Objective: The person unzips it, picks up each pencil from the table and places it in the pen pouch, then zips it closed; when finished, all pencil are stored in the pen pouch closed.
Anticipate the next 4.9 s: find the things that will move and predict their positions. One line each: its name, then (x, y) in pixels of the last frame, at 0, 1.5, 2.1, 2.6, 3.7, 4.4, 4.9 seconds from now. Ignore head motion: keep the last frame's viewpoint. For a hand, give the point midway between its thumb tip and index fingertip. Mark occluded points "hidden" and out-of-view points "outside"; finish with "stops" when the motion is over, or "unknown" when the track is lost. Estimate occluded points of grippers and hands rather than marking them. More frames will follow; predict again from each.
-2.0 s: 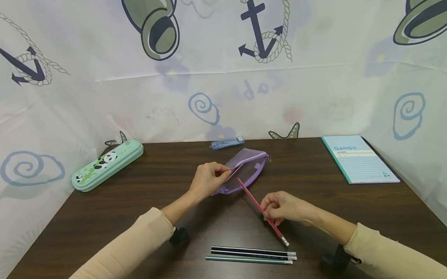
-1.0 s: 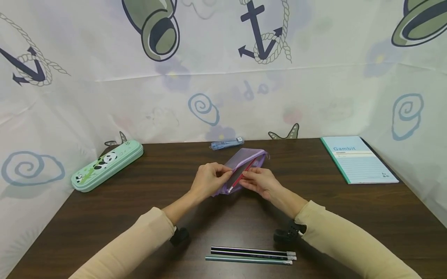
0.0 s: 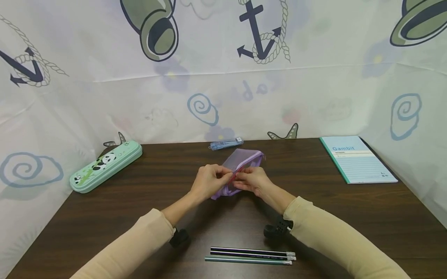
black striped pencil: (252, 251) (251, 249) (249, 246) (263, 205) (239, 176) hidden hidden
right hand: (231, 174) (247, 248) (248, 244) (252, 199) (238, 170) (237, 179) (246, 249)

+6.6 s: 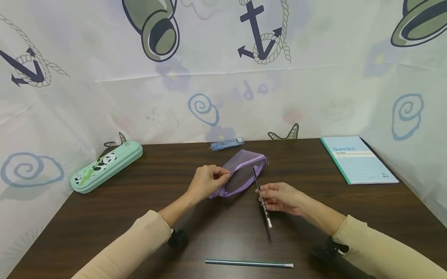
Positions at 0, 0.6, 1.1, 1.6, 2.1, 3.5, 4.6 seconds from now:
black pencil with lettering: (262, 198) (238, 177) (237, 175) (237, 175) (237, 175) (236, 175) hidden
teal pencil: (249, 263) (249, 263) (249, 263) (249, 263) (249, 265) (261, 205) (239, 179)
right hand: (252, 194) (238, 173) (237, 175) (241, 231) (246, 262) (253, 203) (236, 174)

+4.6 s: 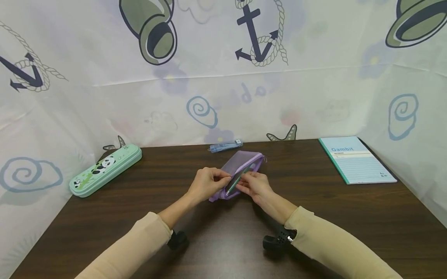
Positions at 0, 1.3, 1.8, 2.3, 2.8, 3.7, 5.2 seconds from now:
purple mesh pen pouch: (237, 171) (239, 179) (240, 181) (239, 184) (239, 183) (237, 181) (231, 177)
left hand: (225, 178) (218, 179) (217, 180) (216, 181) (215, 191) (211, 185) (250, 192)
right hand: (235, 175) (254, 174) (268, 167) (263, 175) (264, 180) (264, 179) (259, 181)

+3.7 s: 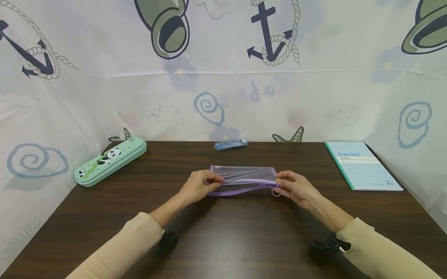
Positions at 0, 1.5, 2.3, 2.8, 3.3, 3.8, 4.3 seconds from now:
purple mesh pen pouch: (242, 180) (237, 176) stops
left hand: (217, 183) (255, 192) (262, 189) (256, 186) (244, 185) (235, 181) (222, 180)
right hand: (270, 179) (265, 181) (264, 185) (262, 186) (262, 185) stops

